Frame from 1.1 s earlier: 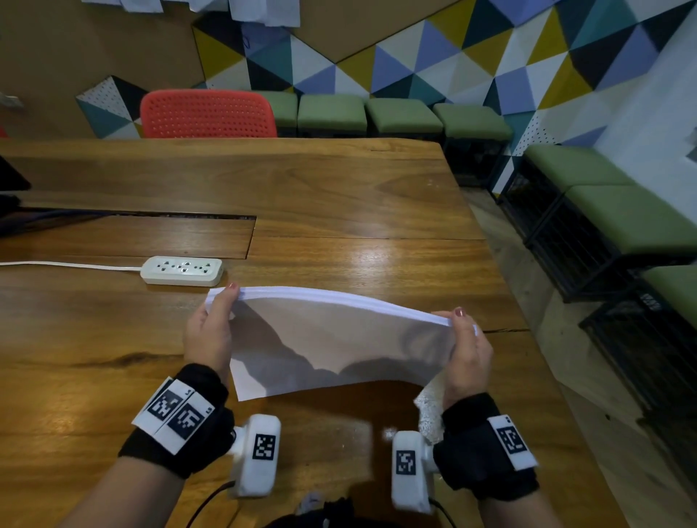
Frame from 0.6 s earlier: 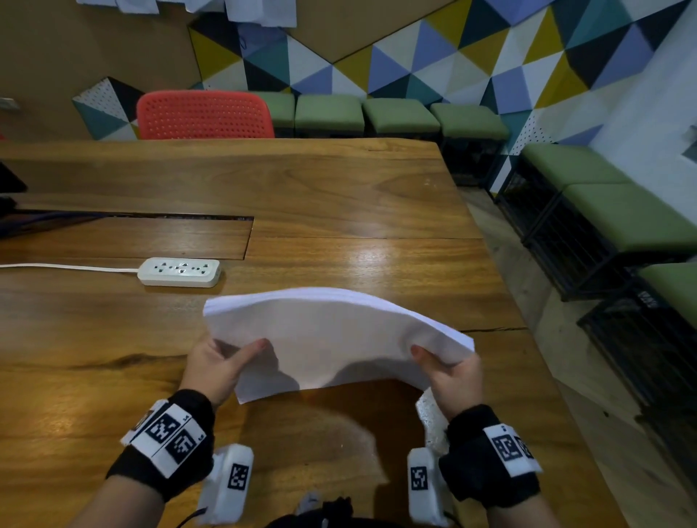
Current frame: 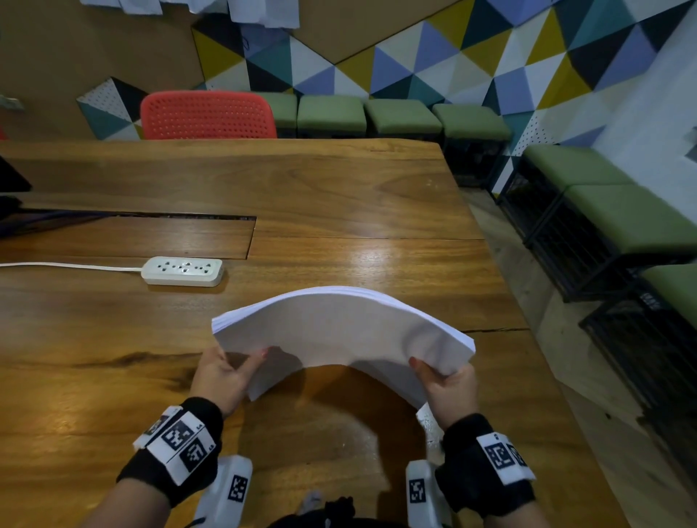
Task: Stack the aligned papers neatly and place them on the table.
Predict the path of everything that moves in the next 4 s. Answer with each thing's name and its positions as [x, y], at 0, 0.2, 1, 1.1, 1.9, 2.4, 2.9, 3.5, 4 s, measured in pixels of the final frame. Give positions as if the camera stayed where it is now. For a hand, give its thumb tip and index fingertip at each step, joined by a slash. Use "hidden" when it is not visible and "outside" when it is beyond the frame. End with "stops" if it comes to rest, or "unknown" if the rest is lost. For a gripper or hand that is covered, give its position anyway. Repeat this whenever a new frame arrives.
stack of white papers: [340, 330] [344, 335] [349, 299] [348, 292] [340, 319] [342, 314] [344, 313] [344, 323] [338, 350]
left hand: [267, 346]/[256, 326] [265, 338]/[267, 337] [302, 323]/[289, 306] [296, 313]/[289, 303] [221, 247]/[242, 217] [244, 236]/[274, 238] [301, 318]/[287, 300] [275, 373]/[270, 342] [273, 382]/[278, 366]
right hand: [410, 357]/[422, 351] [418, 341]/[445, 321] [399, 330]/[394, 318] [396, 325]/[394, 313] [461, 274]/[442, 236] [433, 267]/[412, 269] [376, 341]/[391, 328] [376, 380]/[383, 373] [373, 397]/[374, 379]

